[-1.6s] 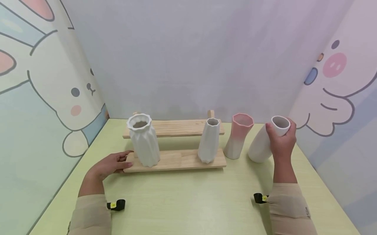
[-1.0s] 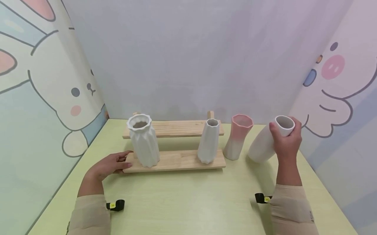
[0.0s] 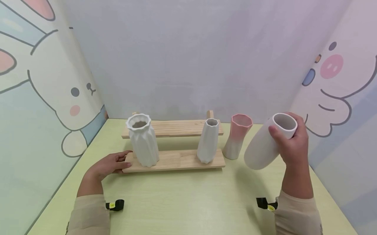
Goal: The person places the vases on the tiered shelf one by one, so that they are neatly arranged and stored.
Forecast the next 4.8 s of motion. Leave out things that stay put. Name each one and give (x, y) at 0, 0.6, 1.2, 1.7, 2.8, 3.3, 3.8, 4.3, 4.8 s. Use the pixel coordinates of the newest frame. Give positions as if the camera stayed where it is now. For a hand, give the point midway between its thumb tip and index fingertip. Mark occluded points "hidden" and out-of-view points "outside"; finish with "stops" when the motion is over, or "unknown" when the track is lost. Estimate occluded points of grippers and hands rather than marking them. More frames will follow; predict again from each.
tall smooth white vase: (266, 143) (254, 149) (239, 156) (225, 164) (192, 159) (184, 143) (179, 131) (173, 120) (170, 111)
right hand: (281, 122) (264, 128) (244, 138) (225, 148) (187, 141) (179, 122) (174, 104) (167, 90) (164, 79)

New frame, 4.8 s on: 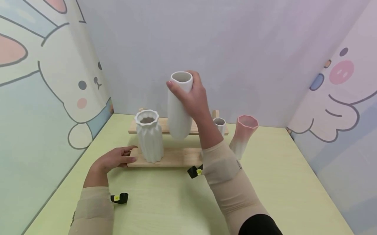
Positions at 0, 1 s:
tall smooth white vase: (179, 108) (162, 98)
right hand: (175, 77) (156, 68)

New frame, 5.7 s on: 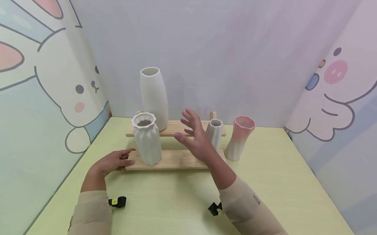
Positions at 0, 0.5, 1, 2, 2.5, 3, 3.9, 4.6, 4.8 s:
right hand: (180, 120) (185, 140) (197, 148) (250, 133) (264, 119) (252, 120) (246, 121) stops

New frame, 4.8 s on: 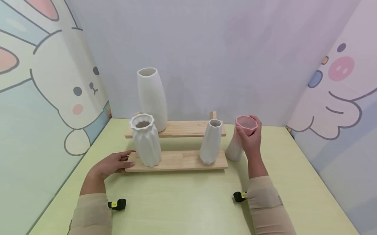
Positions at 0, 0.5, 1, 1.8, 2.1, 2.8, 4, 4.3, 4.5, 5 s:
pink and white vase: (239, 139) (240, 139) (241, 139) (249, 136) (251, 135) (251, 129) (224, 104) (218, 103) (214, 104) (211, 105)
right hand: (247, 121) (247, 122) (251, 121) (263, 116) (267, 114) (271, 108) (232, 76) (223, 77) (219, 78) (214, 79)

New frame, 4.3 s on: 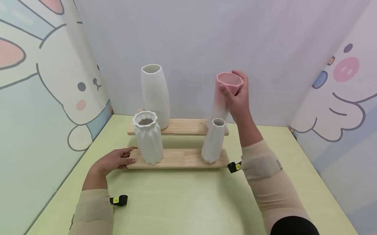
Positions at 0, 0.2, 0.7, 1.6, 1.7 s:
pink and white vase: (222, 102) (218, 103) (215, 104) stops
right hand: (228, 76) (223, 77) (219, 78) (215, 77) (216, 77)

